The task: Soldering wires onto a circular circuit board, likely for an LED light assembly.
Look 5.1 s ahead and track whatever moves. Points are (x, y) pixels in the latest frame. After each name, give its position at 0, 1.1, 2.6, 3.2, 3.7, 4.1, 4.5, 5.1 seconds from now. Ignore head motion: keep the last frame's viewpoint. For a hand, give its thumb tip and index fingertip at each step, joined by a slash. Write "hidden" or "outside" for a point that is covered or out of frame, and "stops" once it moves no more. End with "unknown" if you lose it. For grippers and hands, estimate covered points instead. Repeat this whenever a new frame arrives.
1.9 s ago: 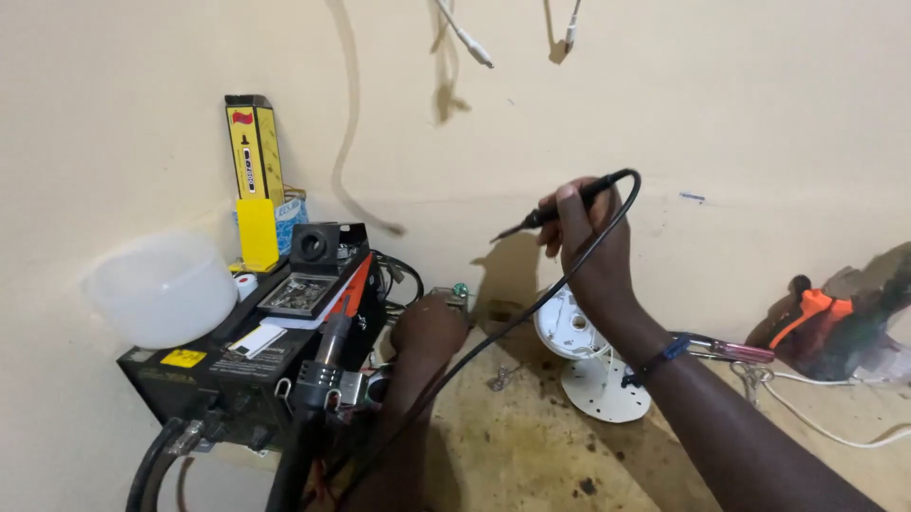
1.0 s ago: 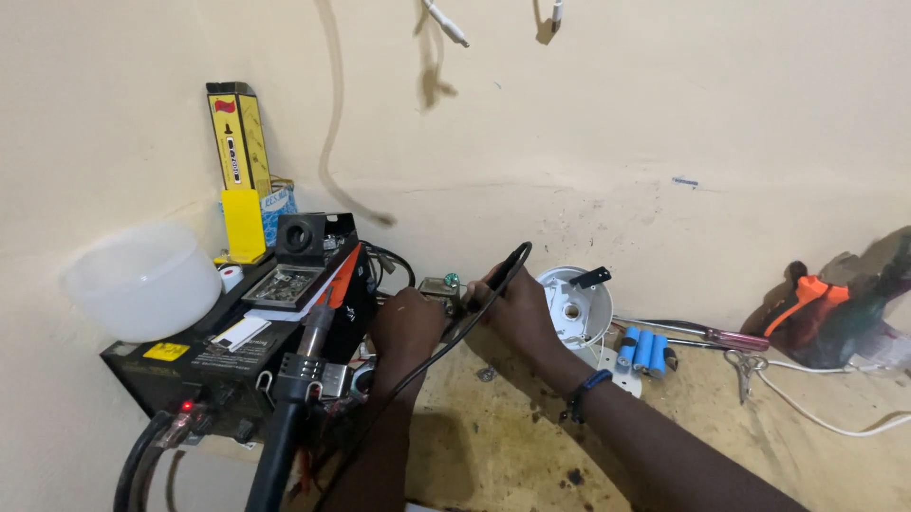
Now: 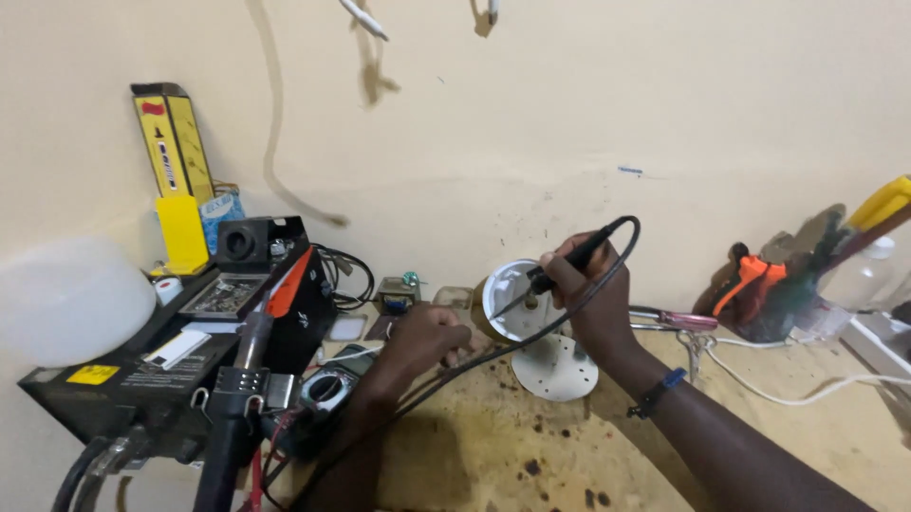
black soldering iron: (549, 277) (521, 296) stops
left hand: (474, 332)/(467, 342) (452, 321)/(461, 326) stops
right hand: (542, 251)/(554, 254) (521, 281)/(529, 280) (517, 288)/(526, 283) stops

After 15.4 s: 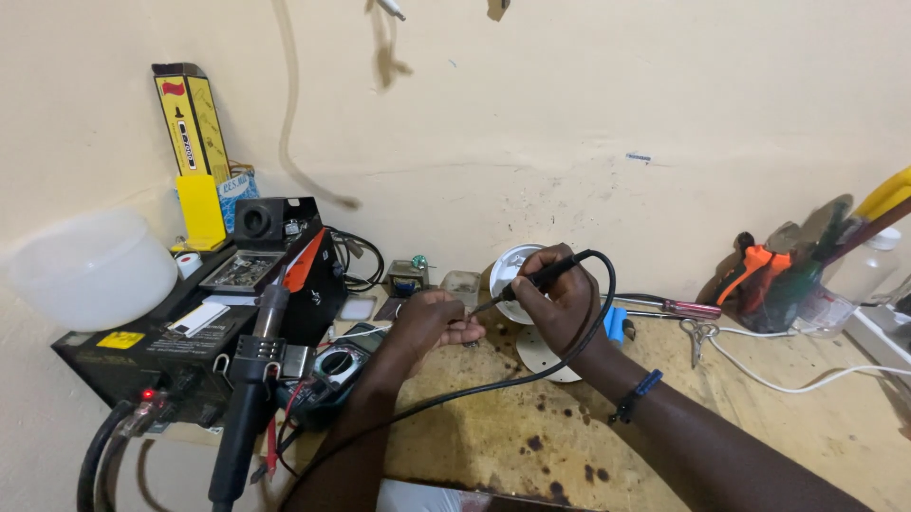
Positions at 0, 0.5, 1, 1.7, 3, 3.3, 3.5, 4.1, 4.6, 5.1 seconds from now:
short thin wire: (468, 313) (468, 312) (463, 295) (462, 290) (466, 326) stops
left hand: (466, 310)/(466, 317) (466, 310)/(469, 317) (464, 297)/(463, 305) (456, 296)/(461, 301) (462, 320)/(462, 335) stops

